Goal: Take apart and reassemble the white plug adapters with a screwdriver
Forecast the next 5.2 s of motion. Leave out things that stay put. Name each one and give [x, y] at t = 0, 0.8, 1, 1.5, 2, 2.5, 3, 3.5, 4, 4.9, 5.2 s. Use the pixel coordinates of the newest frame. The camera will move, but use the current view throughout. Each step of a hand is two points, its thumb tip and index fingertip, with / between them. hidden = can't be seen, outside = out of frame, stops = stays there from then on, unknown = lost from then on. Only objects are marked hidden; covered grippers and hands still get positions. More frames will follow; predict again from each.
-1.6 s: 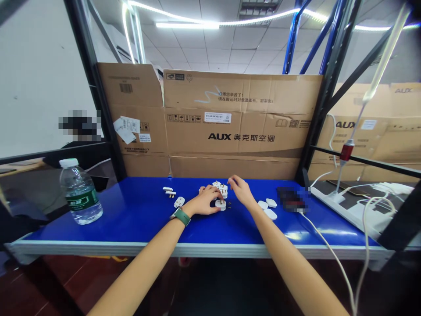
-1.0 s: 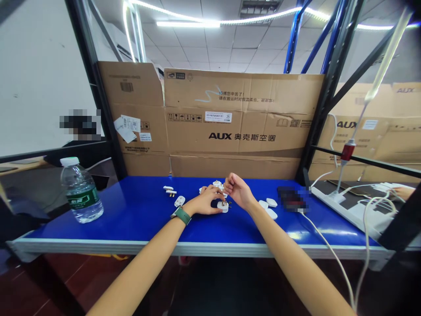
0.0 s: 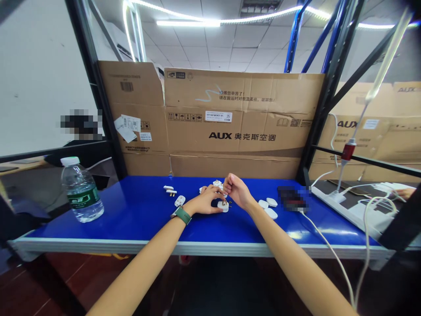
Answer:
white plug base with pins: [180, 201] [180, 201] [180, 201] [180, 201] [180, 201] [180, 201] [180, 201] [180, 201] [180, 201] [201, 198] [205, 195]
left hand: [223, 212]/[225, 204] [223, 212]/[225, 204] [223, 212]/[225, 204] [224, 212]/[226, 204] [224, 212]/[226, 204] [223, 212]/[225, 203] [223, 211]/[225, 203] [220, 212]/[221, 203] [206, 190]/[212, 188] [195, 186]/[199, 187] [204, 190]/[201, 192]
right hand: [231, 176]/[232, 185] [230, 178]/[230, 182] [228, 178]/[228, 181] [223, 183]/[220, 177] [225, 181]/[221, 175] [226, 181]/[221, 174] [225, 181]/[224, 178] [231, 197]/[231, 198] [230, 203]/[231, 201] [237, 192]/[232, 188] [237, 194]/[234, 193]

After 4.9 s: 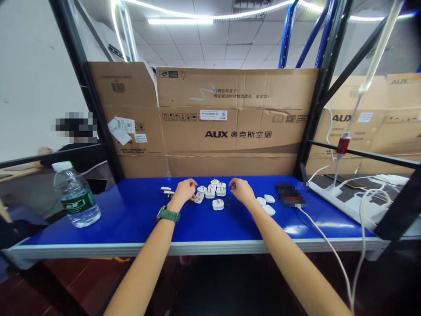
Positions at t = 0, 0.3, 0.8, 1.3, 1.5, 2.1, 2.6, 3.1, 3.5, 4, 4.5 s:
white plug base with pins: [198, 197] [201, 195] [201, 193] [200, 191] [199, 191] [200, 188] [201, 188] [200, 190] [202, 198] [214, 189] [215, 190]
white plug cover: [269, 198] [269, 198] [269, 198] [256, 194] [251, 192] [238, 187] [239, 189] [239, 189] [235, 185] [219, 186] [218, 187]
left hand: [192, 186]/[196, 187] [202, 190]/[198, 191] [202, 203]/[197, 199] [201, 196]/[197, 193] [202, 195]/[197, 192] [204, 191]/[205, 185] [204, 191]/[203, 187] [202, 194]/[202, 189] [204, 203]/[203, 196] [219, 192]/[221, 180] [219, 192]/[220, 184]
right hand: [234, 190]/[229, 187] [234, 193]/[232, 191] [243, 188]/[246, 185] [244, 189]/[250, 187] [241, 184]/[240, 183] [241, 188]/[239, 187] [243, 190]/[239, 188] [241, 193]/[238, 188] [237, 185]/[235, 185] [222, 183]/[218, 182] [221, 183]/[221, 185]

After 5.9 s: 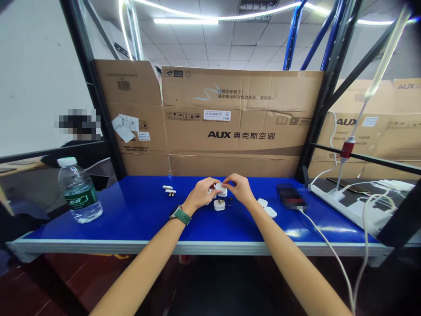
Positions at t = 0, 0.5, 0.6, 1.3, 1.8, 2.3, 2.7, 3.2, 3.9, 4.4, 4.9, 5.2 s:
white plug base with pins: [218, 189] [219, 190] [219, 190] [219, 190] [219, 190] [206, 199] [208, 197] [210, 188] [214, 183] [217, 184] stops
left hand: [221, 191]/[222, 184] [220, 191]/[222, 185] [220, 191]/[222, 185] [221, 191]/[222, 184] [221, 190]/[223, 183] [210, 198]/[199, 201] [209, 202]/[206, 198] [214, 193]/[214, 186] [217, 185]/[216, 180] [218, 184]/[217, 182] stops
right hand: [222, 184]/[223, 184] [223, 185]/[222, 183] [223, 186]/[222, 186] [223, 184]/[224, 186] [223, 184]/[223, 186] [229, 178]/[228, 179] [227, 179]/[226, 178] [224, 183]/[223, 181] [221, 186]/[220, 184] [219, 190]/[217, 183] [223, 188]/[216, 182] [222, 187]/[218, 181]

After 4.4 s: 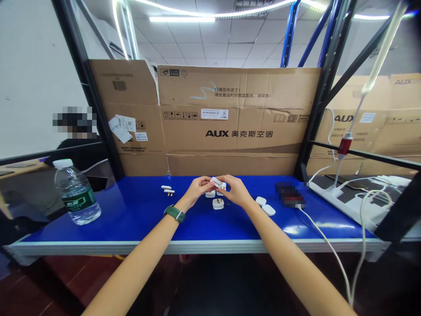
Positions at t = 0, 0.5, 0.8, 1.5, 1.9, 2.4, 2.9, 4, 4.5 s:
white plug adapter: [218, 204] [218, 204] [218, 204] [218, 204] [216, 199] [215, 194] hidden hidden hidden
white plug base with pins: [215, 183] [216, 185] [216, 183] [217, 187] [222, 202] [215, 184] [216, 205] [218, 205] [221, 209]
white plug cover: [216, 181] [217, 182] [217, 181] [218, 187] [222, 202] [215, 185] [216, 208] [218, 207] [221, 211]
left hand: [216, 183]/[216, 181] [218, 185]/[217, 183] [217, 185]/[215, 183] [219, 196]/[219, 186] [222, 210]/[225, 200] [216, 199]/[218, 191] [217, 211]/[219, 202] [221, 212]/[217, 202] [222, 216]/[222, 206]
right hand: [217, 189]/[216, 182] [221, 187]/[215, 181] [220, 185]/[217, 180] [230, 185]/[229, 186] [231, 197]/[229, 195] [234, 190]/[231, 190] [219, 194]/[218, 194] [220, 197]/[218, 196] [230, 172]/[233, 179]

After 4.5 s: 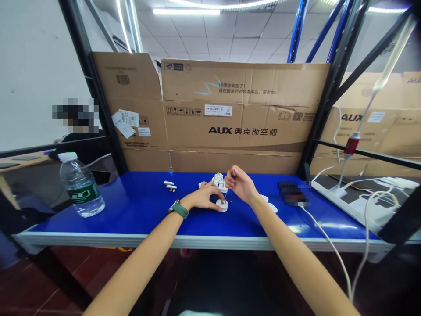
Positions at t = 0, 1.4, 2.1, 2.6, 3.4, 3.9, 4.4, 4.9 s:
small screwdriver: [227, 185] [223, 186] [223, 186] [223, 186] [237, 169] hidden hidden hidden
white plug base with pins: [222, 205] [222, 205] [222, 206] [222, 205] [218, 196] stops
white plug cover: [222, 208] [222, 208] [222, 208] [222, 208] [218, 199] [220, 196] stops
white plug base with pins: [168, 183] [168, 183] [168, 183] [168, 183] [168, 183] [168, 183] [179, 185] [190, 187]
white plug cover: [264, 198] [264, 198] [264, 198] [264, 198] [264, 198] [264, 198] [254, 197] [242, 195]
left hand: [224, 212]/[224, 203] [223, 212]/[224, 203] [223, 212]/[223, 202] [223, 211]/[222, 202] [220, 201]/[218, 195] [193, 176]/[191, 177] [178, 189]/[174, 182] [195, 190]/[187, 188]
right hand: [234, 169]/[236, 176] [225, 177]/[218, 172] [221, 182]/[218, 172] [222, 179]/[220, 177] [238, 170]/[234, 170] [236, 189]/[238, 189] [245, 188]/[248, 187] [236, 181]/[236, 182]

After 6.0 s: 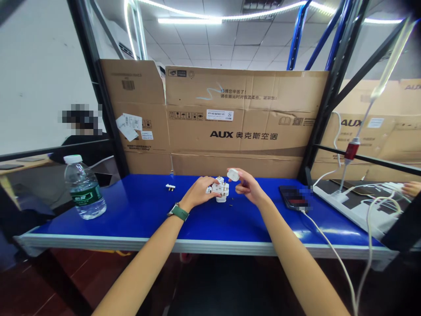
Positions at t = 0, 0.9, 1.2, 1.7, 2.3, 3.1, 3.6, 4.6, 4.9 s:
white plug base with pins: [214, 188] [218, 189] [218, 188] [219, 187] [212, 189] [222, 207] stops
white plug cover: [233, 175] [222, 185] [221, 184] [221, 184] [212, 192] [222, 210] stops
left hand: [221, 196]/[219, 185] [223, 197]/[221, 185] [224, 194]/[220, 185] [223, 190]/[220, 183] [219, 190]/[218, 190] [221, 214]/[223, 205] [220, 213]/[219, 205] stops
right hand: [237, 173]/[228, 171] [223, 192]/[220, 186] [224, 189]/[220, 185] [225, 192]/[217, 184] [229, 185]/[228, 190] [229, 196]/[225, 195] [225, 202]/[221, 201] stops

